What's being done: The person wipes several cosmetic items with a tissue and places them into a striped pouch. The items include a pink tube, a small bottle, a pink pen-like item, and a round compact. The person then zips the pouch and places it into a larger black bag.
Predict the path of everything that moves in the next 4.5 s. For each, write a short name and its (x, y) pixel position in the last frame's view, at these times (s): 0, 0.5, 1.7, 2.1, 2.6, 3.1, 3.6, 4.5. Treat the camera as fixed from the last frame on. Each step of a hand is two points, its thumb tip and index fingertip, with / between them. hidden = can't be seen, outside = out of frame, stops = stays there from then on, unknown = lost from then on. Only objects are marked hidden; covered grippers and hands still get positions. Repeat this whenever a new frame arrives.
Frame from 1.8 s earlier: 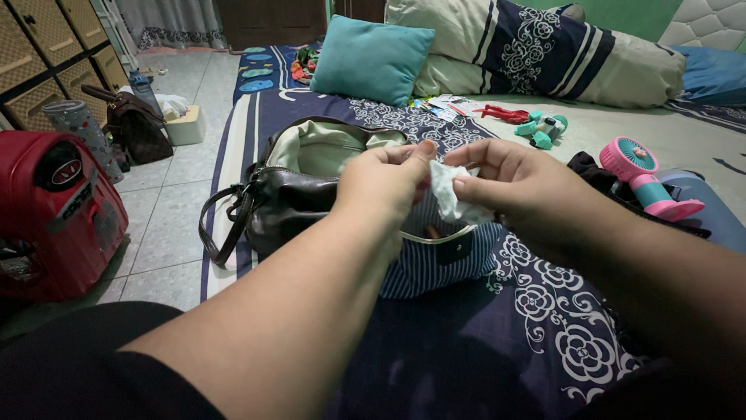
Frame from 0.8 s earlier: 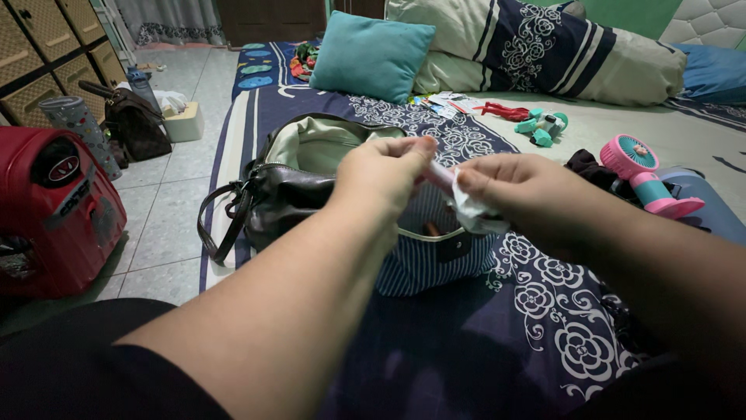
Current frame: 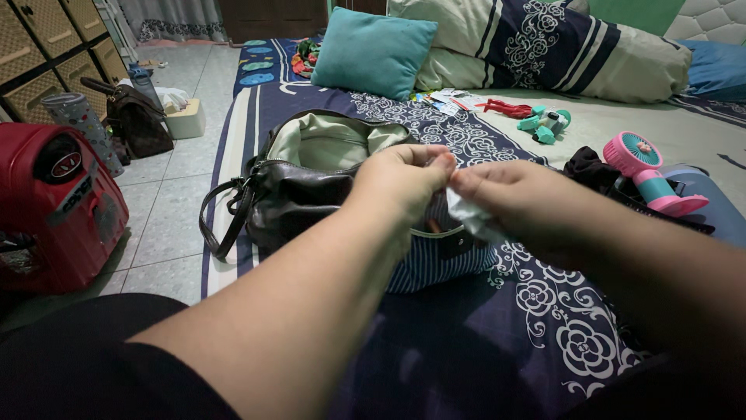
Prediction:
white tissue: (469, 215) (469, 212) (462, 206) (460, 194) (465, 192) (572, 242) (561, 260) (561, 260)
pale pink cosmetic tube: hidden hidden hidden (448, 170) (439, 163) (429, 162) (448, 175) hidden
blue and white striped pouch: (441, 249) (441, 249) (441, 249) (441, 249) (441, 249) (441, 249) (441, 249) (430, 234)
left hand: (453, 154)/(453, 154) (450, 161)/(450, 160) (458, 162)/(458, 176) (449, 151)/(448, 162) (430, 139)/(435, 147) (419, 141)/(418, 150) (424, 166)/(404, 160) (398, 219)/(394, 217)
right hand: (454, 174)/(442, 206) (453, 186)/(441, 204) (456, 193)/(442, 191) (458, 181)/(458, 207) (461, 179)/(456, 207) (552, 214)/(549, 212) (475, 148)/(470, 148) (469, 141)/(467, 140)

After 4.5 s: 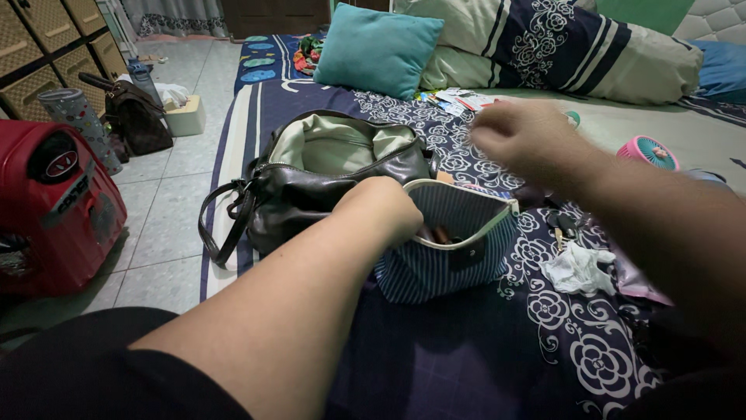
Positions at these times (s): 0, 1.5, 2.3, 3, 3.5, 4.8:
white tissue: (577, 270) (577, 270) (552, 154) (494, 165) (501, 165) (513, 196)
small pink bottle with clear cap: hidden (504, 177) (469, 174) (487, 184) (488, 182) (488, 161)
blue and white striped pouch: (445, 245) (461, 266) stops
left hand: (408, 225)/(404, 222) (511, 213)/(512, 203) (493, 198)/(487, 205) (501, 189)/(502, 195) (506, 201)/(500, 183) (475, 184)/(492, 174)
right hand: (483, 144)/(480, 142) (540, 122)/(528, 141) (557, 160)/(560, 137) (504, 170)/(497, 160) (504, 162)/(496, 144) (515, 144)/(482, 156)

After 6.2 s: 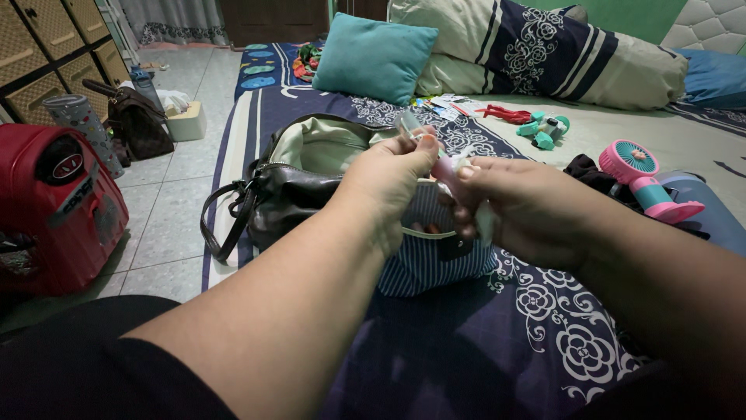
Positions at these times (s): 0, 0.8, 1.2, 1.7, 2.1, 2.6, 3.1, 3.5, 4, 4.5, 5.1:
white tissue: (478, 198) (470, 149) (451, 159) (458, 158) (480, 183) (485, 154) (464, 162) (434, 168) (457, 180) stops
small pink bottle with clear cap: (431, 156) (439, 155) (416, 152) (420, 147) (438, 167) (418, 155) (427, 142) (404, 150) (430, 146) (427, 151) (426, 153)
left hand: (433, 134)/(438, 151) (450, 149)/(445, 158) (441, 143)/(440, 166) (442, 144)/(440, 166) (438, 144)/(439, 163) (434, 136)/(432, 158) (450, 142)/(446, 156) (427, 139)/(423, 161) (455, 152)/(442, 167) (450, 154)/(447, 175) (448, 157)/(449, 173)
right hand: (466, 170)/(449, 184) (470, 157)/(468, 178) (457, 168)/(431, 187) (458, 172)/(437, 182) (448, 203)/(471, 191) (451, 171)/(476, 154) (457, 171)/(446, 186) (446, 179)/(430, 145) (439, 197)/(448, 192) (447, 186)/(432, 186) (444, 194)/(433, 200)

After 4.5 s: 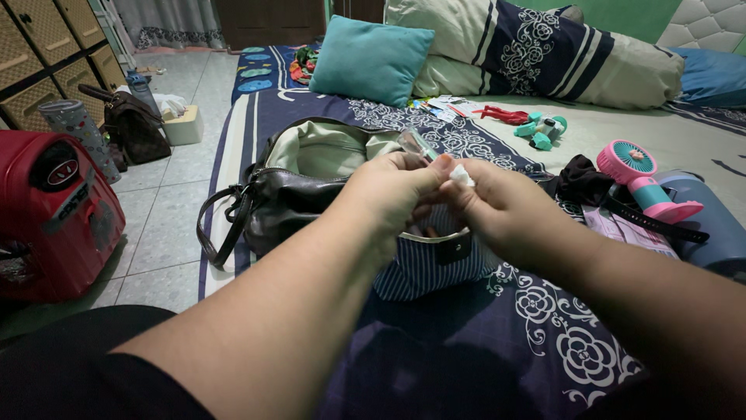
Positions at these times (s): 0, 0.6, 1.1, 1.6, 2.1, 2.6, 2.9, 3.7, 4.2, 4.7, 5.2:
white tissue: (462, 175) (459, 179) (483, 145) (488, 147) (487, 170) (484, 169) (484, 161) (496, 171) (487, 180) (463, 171) (528, 139)
small pink bottle with clear cap: (427, 153) (425, 155) (464, 217) (456, 219) (462, 211) (464, 210) (456, 208) (459, 200) (453, 182) (435, 146) (408, 140)
left hand: (450, 156)/(446, 177) (448, 159)/(448, 175) (477, 171)/(491, 191) (474, 186)/(480, 189) (466, 176)/(479, 186) (466, 184)/(479, 185) (465, 186)/(471, 174) (485, 183)/(465, 186) (462, 164)/(451, 165) (447, 161)/(456, 162) (391, 122)/(410, 136)
right hand: (446, 188)/(431, 188) (443, 196)/(432, 202) (475, 146)/(455, 143) (466, 153)/(456, 165) (482, 147)/(458, 165) (486, 147)/(463, 167) (482, 151)/(460, 164) (519, 129)/(469, 148) (474, 167)/(443, 174) (443, 192)/(450, 214) (530, 144)/(505, 141)

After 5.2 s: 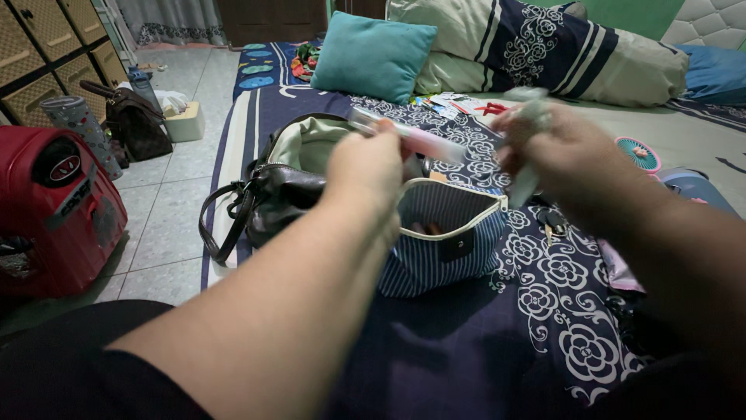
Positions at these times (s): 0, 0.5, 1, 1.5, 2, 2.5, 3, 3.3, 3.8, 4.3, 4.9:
white tissue: (528, 134) (535, 253) (535, 253) (535, 253) (535, 253) (535, 253) (535, 253) (535, 253) (533, 261) (478, 175) (472, 198)
small pink bottle with clear cap: (408, 136) (413, 170) (445, 196) hidden hidden hidden hidden hidden hidden hidden hidden
thin pink cosmetic pen: hidden hidden hidden hidden hidden hidden (439, 145) (414, 145) (425, 157) (461, 190) (461, 191)
blue and white striped pouch: (443, 240) (443, 240) (443, 240) (432, 239) (420, 223) (426, 229) (431, 245) stops
left hand: (390, 118)/(410, 132) (400, 153)/(375, 143) (451, 203)/(419, 178) (416, 234)/(378, 213) (424, 207)/(383, 211) (417, 191)/(415, 197) (436, 148)/(455, 169) (419, 168)/(436, 171) (436, 184)/(439, 181) (462, 192)/(459, 199) (461, 200)/(457, 205)
right hand: (530, 140)/(505, 137) (565, 238)/(552, 207) (439, 217)/(425, 197) (437, 229)/(432, 222) (491, 158)/(485, 156) (506, 211)/(498, 204) (459, 187)/(439, 169) (522, 154)/(510, 140) (531, 267)/(532, 259) (472, 183)/(461, 154) (476, 190)/(459, 169)

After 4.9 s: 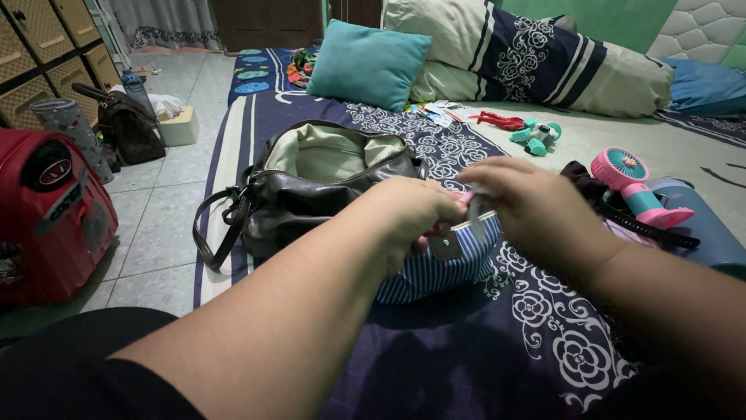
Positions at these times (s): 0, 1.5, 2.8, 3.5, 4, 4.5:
white tissue: (479, 208) (462, 184) (459, 217) (469, 215) (471, 209) (468, 197)
thin pink cosmetic pen: (464, 199) (478, 194) (435, 178) (434, 186) stops
left hand: (464, 208)/(460, 214) (471, 196)/(463, 197) (428, 158)/(430, 163) (427, 161)/(426, 166) (429, 166)/(429, 171) (440, 177)/(442, 184)
right hand: (479, 199)/(463, 178) (481, 173)/(460, 187) (470, 192)/(465, 223) (465, 207)/(456, 221) (462, 197)/(458, 202) (451, 201)/(459, 200)

